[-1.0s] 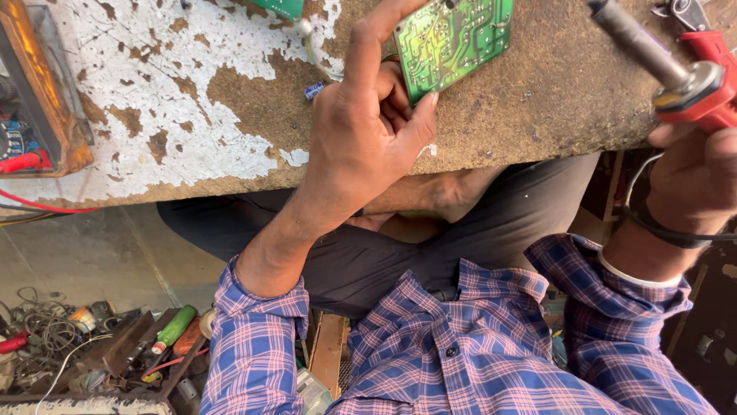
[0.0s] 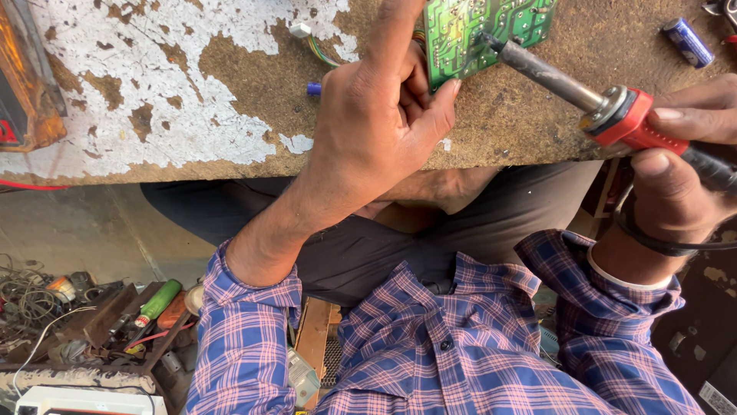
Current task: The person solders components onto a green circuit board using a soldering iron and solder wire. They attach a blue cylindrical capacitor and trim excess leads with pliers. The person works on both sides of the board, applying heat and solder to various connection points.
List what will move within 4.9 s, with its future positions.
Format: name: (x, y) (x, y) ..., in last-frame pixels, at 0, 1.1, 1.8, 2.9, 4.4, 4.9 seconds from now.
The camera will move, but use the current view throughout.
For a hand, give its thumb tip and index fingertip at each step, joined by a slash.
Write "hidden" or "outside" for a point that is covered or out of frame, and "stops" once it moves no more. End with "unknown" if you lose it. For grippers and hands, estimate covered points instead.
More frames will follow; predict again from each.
green circuit board with attached wires: (486, 29) (506, 16) (506, 9) (494, 26) (492, 17) (498, 20)
red and black soldering iron: (620, 116) outside hidden (638, 115) (624, 100) (668, 98)
left hand: (451, 87)/outside (469, 83)/outside (465, 86)/outside (458, 93)/outside (460, 85)/outside (461, 85)/outside
right hand: (652, 158)/(664, 121) outside outside (654, 158)/(683, 117) (610, 153)/(642, 134) (655, 151)/(688, 135)

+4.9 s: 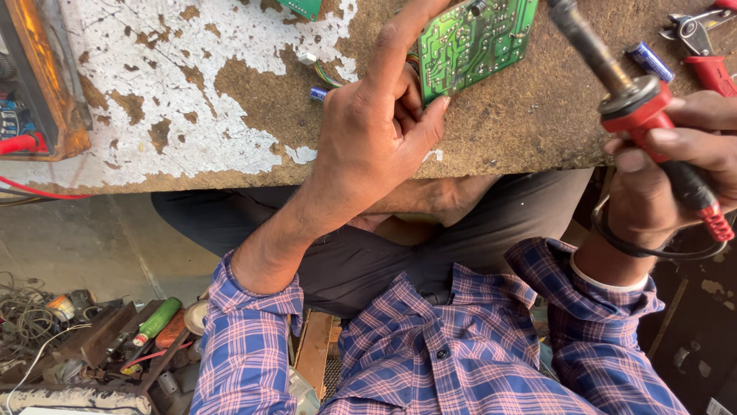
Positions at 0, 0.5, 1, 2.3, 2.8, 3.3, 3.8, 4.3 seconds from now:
red and black soldering iron: (637, 106) (622, 106) (621, 102) (636, 100) (632, 100) (627, 104) (632, 95) (633, 111)
left hand: (447, 98)/(424, 15) (448, 98)/(427, 10) (448, 99)/(429, 15) (447, 99)/(423, 8) (446, 96)/(430, 15) (450, 102)/(441, 22) (446, 102)/(438, 25) (446, 100)/(424, 11)
right hand: (629, 155)/(658, 140) (625, 146)/(645, 132) (629, 138)/(649, 125) (662, 139)/(674, 124) (649, 136)/(667, 126) (632, 139)/(656, 126) (636, 137)/(655, 127) (662, 158)/(669, 130)

